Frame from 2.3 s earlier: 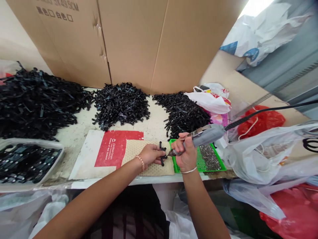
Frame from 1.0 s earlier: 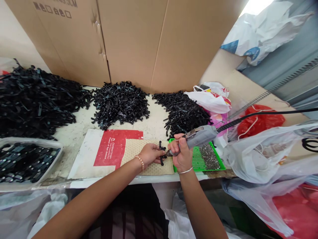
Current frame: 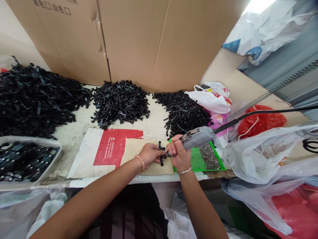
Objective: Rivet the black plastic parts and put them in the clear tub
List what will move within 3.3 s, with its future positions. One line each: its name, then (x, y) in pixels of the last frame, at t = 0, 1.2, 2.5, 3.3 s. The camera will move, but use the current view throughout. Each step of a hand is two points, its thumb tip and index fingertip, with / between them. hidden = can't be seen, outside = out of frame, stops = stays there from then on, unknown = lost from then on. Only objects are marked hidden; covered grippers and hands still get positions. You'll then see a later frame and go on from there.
grey corded electric screwdriver: (192, 140) (199, 130) (202, 133) (193, 135)
right hand: (177, 140)/(174, 141) (186, 126)/(186, 129) (195, 130)/(187, 129) (183, 132)/(178, 133)

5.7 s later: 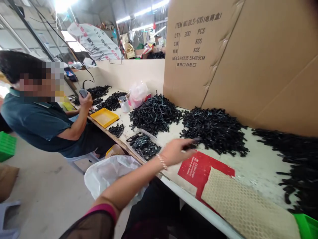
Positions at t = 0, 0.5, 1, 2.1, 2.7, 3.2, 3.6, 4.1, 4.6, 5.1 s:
black plastic hinged assembly: (192, 144) (154, 130) hidden hidden hidden hidden hidden hidden hidden hidden
black plastic hinged assembly: hidden hidden hidden (170, 133) (214, 177) (224, 186) (231, 191) (235, 194) (225, 189) (196, 171)
short black plastic link: hidden hidden hidden (269, 168) (223, 193) (227, 188) (234, 190) (238, 192) hidden hidden
left hand: (197, 154)/(200, 144) (156, 132)/(157, 127) (162, 129)/(160, 130) (175, 135)/(175, 136) (217, 174)/(213, 171) (227, 188)/(223, 192) (237, 195)/(232, 201) (241, 199)/(235, 203) (224, 180)/(220, 187) (198, 167)/(195, 175)

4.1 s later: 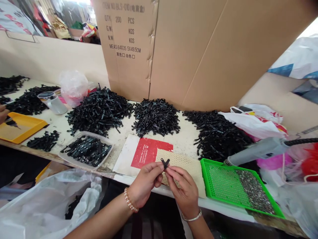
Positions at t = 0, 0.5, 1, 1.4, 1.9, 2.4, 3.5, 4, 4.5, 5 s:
black plastic hinged assembly: (165, 165) (161, 163) (142, 158) (144, 157) (144, 161) (157, 162) (158, 172) (161, 175) (160, 173) (160, 170)
short black plastic link: hidden hidden hidden hidden (168, 137) (164, 152) (166, 158) (163, 158) stops
left hand: (167, 167)/(166, 171) (159, 157)/(160, 163) (143, 153)/(143, 161) (145, 152)/(145, 160) (145, 156)/(146, 163) (155, 158)/(158, 162) (159, 168)/(160, 174) (162, 171)/(163, 178) (164, 170)/(163, 177) (164, 169)/(162, 176)
right hand: (171, 175)/(167, 169) (168, 171)/(166, 161) (163, 135)/(162, 137) (167, 136)/(166, 136) (168, 139)/(166, 135) (162, 158)/(164, 150) (165, 162)/(166, 164) (164, 161)/(164, 164) (162, 160)/(163, 162) (163, 161)/(162, 153)

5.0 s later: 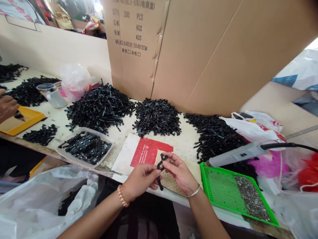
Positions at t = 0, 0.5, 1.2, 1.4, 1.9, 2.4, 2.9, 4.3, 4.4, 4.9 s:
grey corded electric screwdriver: (236, 155) (236, 155) (236, 155) (236, 155) (241, 159) (248, 160) (246, 161) (244, 161) (244, 161) (241, 161)
black plastic hinged assembly: (160, 173) (159, 171) (155, 167) (155, 167) (174, 171) (191, 174) stops
left hand: (165, 172)/(162, 179) (164, 169)/(161, 176) (157, 163)/(149, 157) (158, 165)/(154, 163) (178, 169)/(175, 170) (198, 174)/(193, 173) (198, 175)/(193, 173) (200, 175)/(194, 175) stops
right hand: (164, 163)/(163, 155) (163, 161)/(163, 156) (162, 162)/(162, 161) (159, 167)/(160, 168) (216, 168)/(239, 163) (227, 154)/(225, 152) (225, 155)/(222, 155) (225, 153)/(220, 151) (224, 153)/(220, 152) (221, 154)/(218, 152)

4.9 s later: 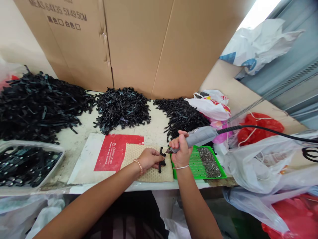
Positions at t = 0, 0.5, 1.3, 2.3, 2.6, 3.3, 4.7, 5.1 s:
grey corded electric screwdriver: (193, 139) (191, 139) (211, 137) (201, 140) (201, 139) (199, 139) (193, 147) (193, 147)
right hand: (181, 135)/(180, 134) (177, 136)/(176, 135) (191, 133)/(190, 131) (187, 137)/(187, 135) (187, 137)/(187, 135) (186, 137)/(186, 137) (180, 142)/(179, 140) (180, 142)/(179, 140)

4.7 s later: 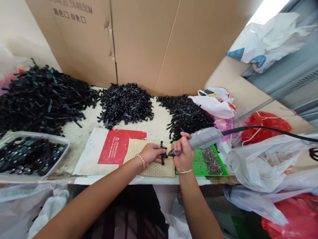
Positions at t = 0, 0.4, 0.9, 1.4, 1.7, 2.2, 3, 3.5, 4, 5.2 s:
grey corded electric screwdriver: (198, 141) (198, 141) (196, 140) (194, 141) (194, 141) (195, 142) (193, 142) (196, 139) (206, 134) (204, 138)
right hand: (183, 137)/(182, 136) (184, 138)/(183, 136) (180, 137)/(180, 135) (178, 138)/(178, 135) (179, 139)/(179, 136) (180, 138)/(179, 136) (178, 140)/(177, 139) (182, 138)/(181, 134) (193, 131)/(192, 131) (191, 135)/(191, 134)

